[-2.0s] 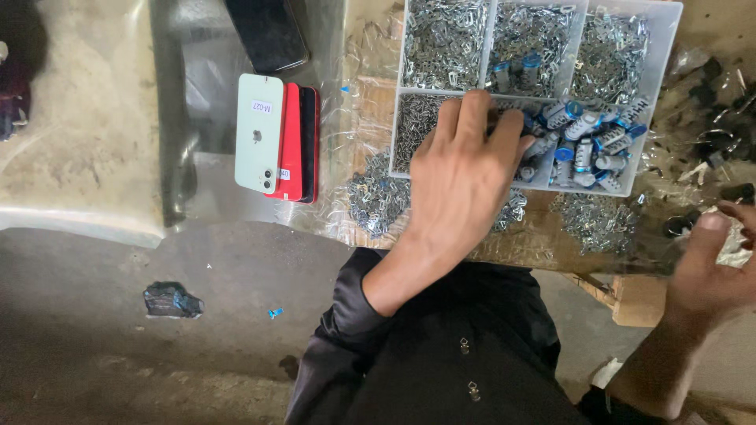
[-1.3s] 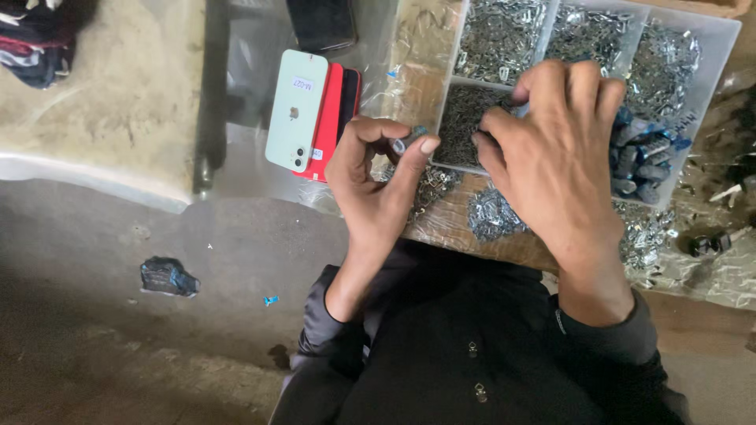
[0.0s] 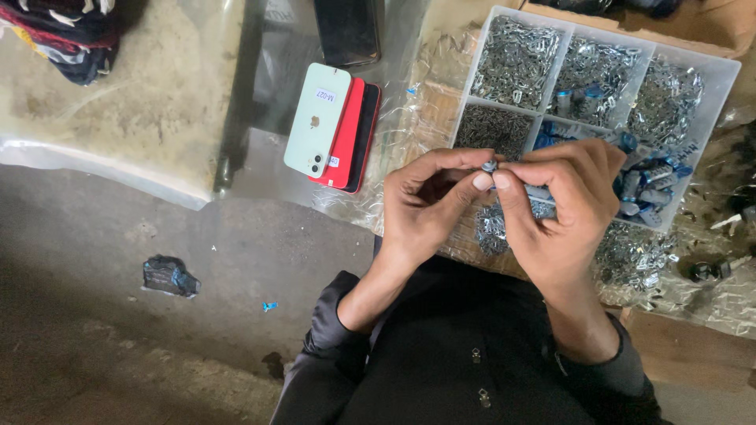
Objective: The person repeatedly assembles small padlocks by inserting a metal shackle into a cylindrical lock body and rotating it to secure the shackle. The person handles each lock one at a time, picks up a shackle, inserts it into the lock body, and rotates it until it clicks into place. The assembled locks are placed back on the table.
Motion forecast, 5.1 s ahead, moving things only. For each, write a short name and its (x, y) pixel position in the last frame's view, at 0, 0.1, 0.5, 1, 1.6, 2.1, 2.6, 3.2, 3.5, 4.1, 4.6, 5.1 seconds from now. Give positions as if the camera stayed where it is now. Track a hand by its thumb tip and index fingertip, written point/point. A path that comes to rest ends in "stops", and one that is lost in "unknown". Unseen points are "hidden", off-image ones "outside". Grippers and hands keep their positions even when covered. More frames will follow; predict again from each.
grey lock cylinder with blue cap: (489, 170) (491, 173) (477, 166) (475, 165) (486, 169) (493, 180) (487, 182) (457, 163) (478, 164) (489, 177) (494, 177) (498, 175)
left hand: (483, 180)/(485, 152) (482, 181)/(484, 153) (466, 173)/(467, 145) (466, 172)/(466, 145) (477, 174)/(479, 146) (484, 185)/(485, 166) (481, 190)/(480, 169) (448, 166)/(447, 142) (468, 172)/(468, 147) (480, 183)/(483, 156) (482, 181)/(487, 155) (483, 175)/(490, 152)
right hand: (502, 167)/(516, 174) (504, 162)/(514, 170) (511, 149)/(513, 146) (515, 131)/(530, 148) (503, 167)/(509, 162) (509, 171)/(515, 172) (497, 190)/(513, 181) (507, 132)/(526, 141) (500, 156)/(524, 154) (507, 165)/(515, 169) (506, 166)/(520, 171) (568, 168)/(559, 171)

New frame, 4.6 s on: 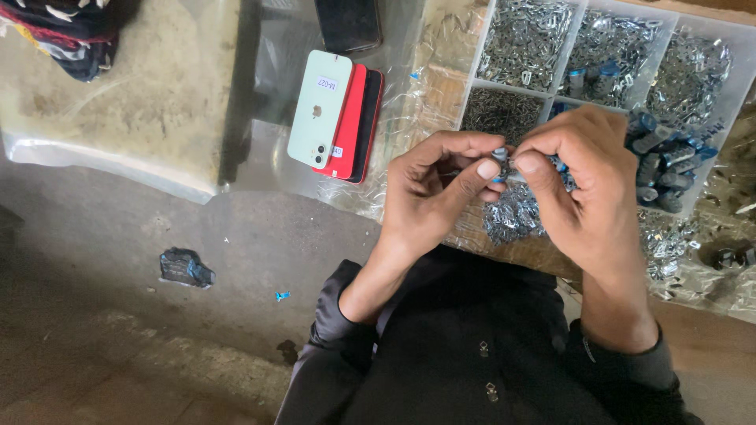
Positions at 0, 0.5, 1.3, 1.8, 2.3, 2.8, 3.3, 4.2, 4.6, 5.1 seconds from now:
grey lock cylinder with blue cap: (501, 164) (504, 162) (532, 252) (549, 265) (558, 276) (572, 290) (567, 286) (555, 282) (561, 279) (543, 273)
black-headed key with round lock housing: (735, 257) (735, 257) (733, 281) (740, 277) (753, 279) stops
left hand: (488, 170)/(493, 142) (489, 163)/(496, 138) (518, 251)/(521, 230) (535, 263)/(541, 244) (549, 281)/(552, 258) (561, 292)/(570, 273) (557, 291)/(566, 273) (554, 282)/(561, 264) (553, 285)/(563, 265) (537, 281)/(543, 263)
right hand: (513, 153)/(527, 157) (580, 153)/(570, 156) outside/(746, 296) (733, 291)/(739, 287) (585, 284)/(592, 284) (583, 289)/(600, 289) (575, 293)/(613, 305) (575, 280)/(590, 271) (570, 285)/(582, 285) (553, 280)/(562, 278)

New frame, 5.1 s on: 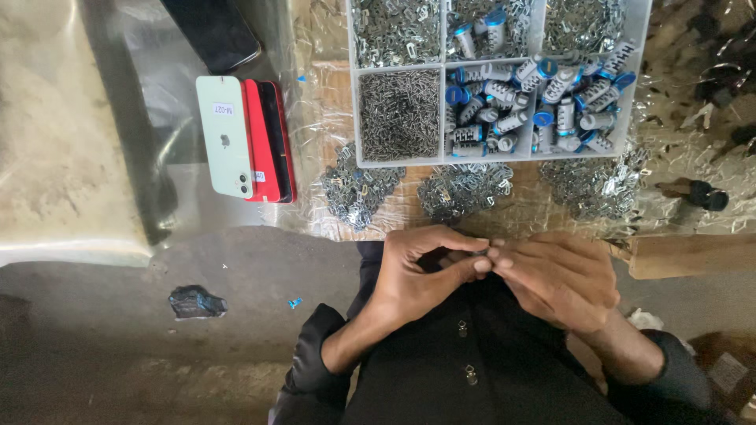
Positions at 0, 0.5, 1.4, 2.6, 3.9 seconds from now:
grey lock cylinder with blue cap: (484, 255) (458, 254) (472, 253) (348, 248) (401, 293)
left hand: (480, 264)/(482, 245) (455, 254)/(459, 234) (464, 258)/(470, 239) (344, 248)/(339, 232) (396, 302)/(405, 284)
right hand: (498, 258)/(504, 256) (488, 251)/(507, 226) (473, 254)/(489, 271) (406, 253)/(404, 226) (413, 296)/(422, 268)

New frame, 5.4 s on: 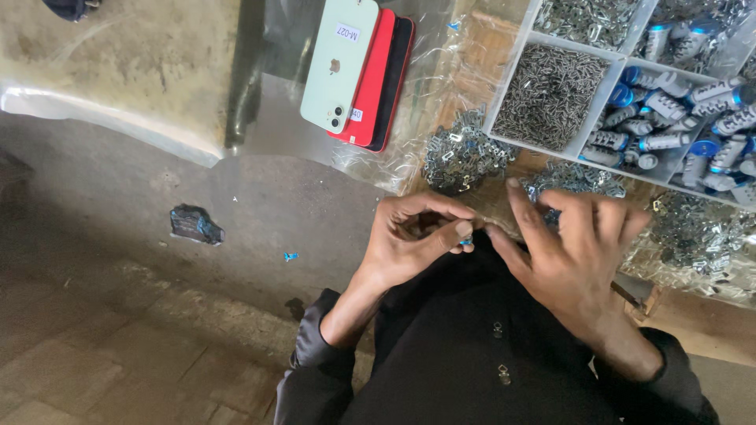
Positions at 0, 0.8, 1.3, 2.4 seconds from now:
grey lock cylinder with blue cap: (465, 235) (501, 246) (504, 246) (581, 267)
left hand: (464, 229)/(468, 217) (495, 247)/(502, 227) (497, 247)/(506, 225) (579, 282)/(569, 259)
right hand: (490, 235)/(517, 197) (511, 258)/(525, 254) (519, 249)/(528, 256) outside

